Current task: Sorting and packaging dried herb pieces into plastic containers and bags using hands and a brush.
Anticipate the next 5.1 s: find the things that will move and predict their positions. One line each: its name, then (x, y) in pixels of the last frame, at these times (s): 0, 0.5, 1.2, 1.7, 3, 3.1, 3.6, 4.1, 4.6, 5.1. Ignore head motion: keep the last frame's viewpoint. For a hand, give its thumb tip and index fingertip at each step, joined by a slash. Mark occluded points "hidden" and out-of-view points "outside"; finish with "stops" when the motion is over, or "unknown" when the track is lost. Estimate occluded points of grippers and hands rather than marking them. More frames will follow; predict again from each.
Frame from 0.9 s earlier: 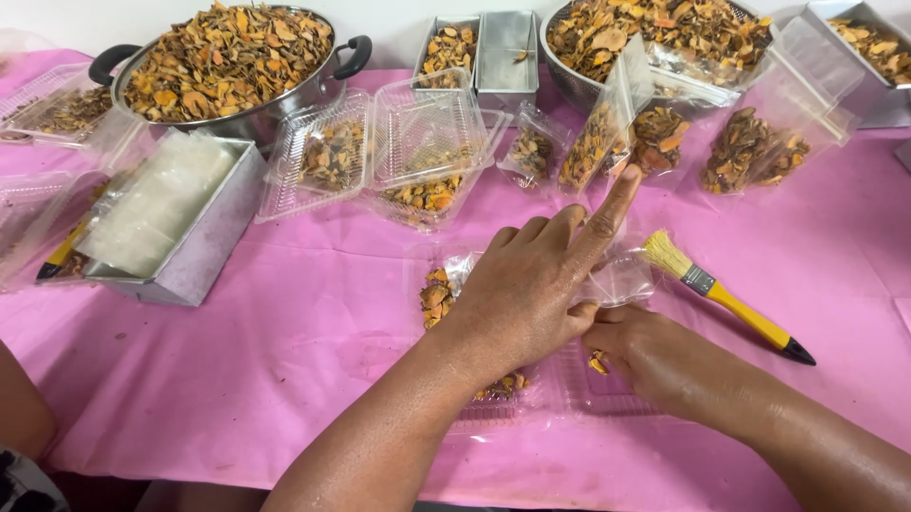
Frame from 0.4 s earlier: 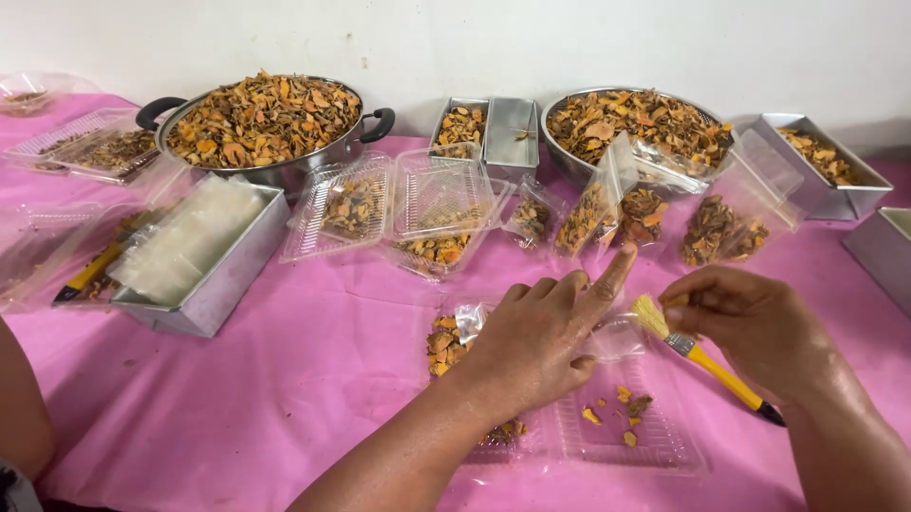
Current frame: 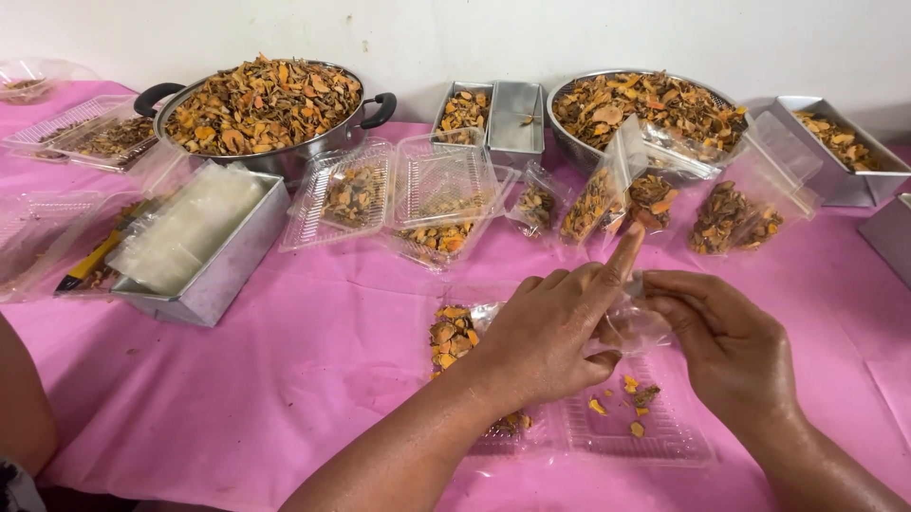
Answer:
small clear zip bag: (631, 321) (626, 311) (626, 319) (621, 316) (621, 304) (623, 305) (630, 305) (631, 309) (630, 312) (631, 316)
left hand: (614, 361)/(635, 232) (606, 343)/(623, 220) (602, 347)/(633, 231) (611, 358)/(630, 228) (610, 340)/(629, 223) (612, 341)/(627, 221) (611, 339)/(633, 224) (613, 348)/(633, 227) (593, 339)/(642, 231) (610, 345)/(640, 237)
right hand: (660, 303)/(650, 278) (649, 401)/(623, 369) (619, 393)/(629, 405) (659, 312)/(654, 297) (658, 387)/(663, 397) (641, 392)/(656, 402) (614, 399)/(629, 407) (617, 398)/(631, 399) (597, 388)/(598, 393) (684, 324)/(672, 313)

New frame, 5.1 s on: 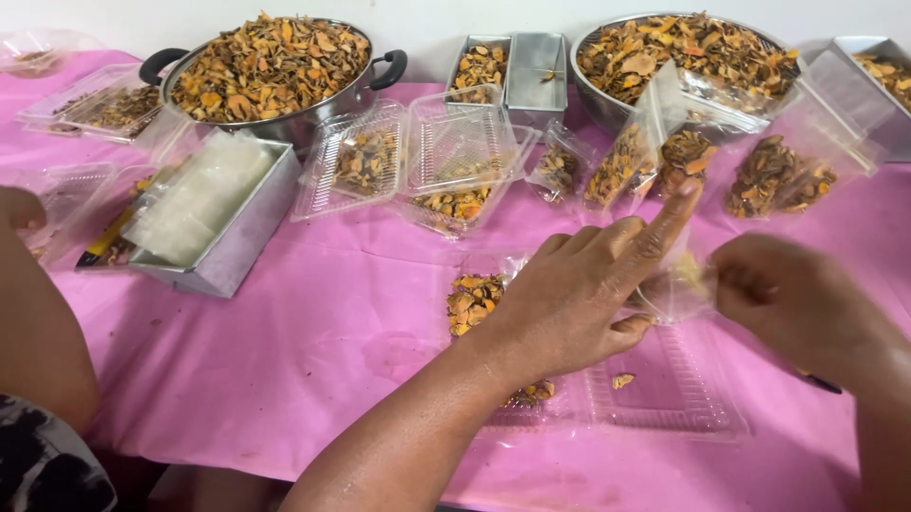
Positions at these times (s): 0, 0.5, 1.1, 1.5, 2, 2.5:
small clear zip bag: (669, 287) (672, 282) (666, 249) (659, 247) (695, 229) (745, 184)
small yellow dried herb piece: (622, 380) (622, 380) (621, 358) hidden hidden hidden
left hand: (642, 318)/(685, 200) (647, 312)/(677, 186) (663, 290)/(631, 144) (674, 295)/(619, 138) (762, 219)/(604, 41) (705, 160)/(702, 130)
right hand: (723, 295)/(709, 283) (741, 254)/(750, 242) (635, 362)/(644, 370) (773, 221)/(775, 216) (733, 205)/(718, 173) (797, 146)/(778, 65)

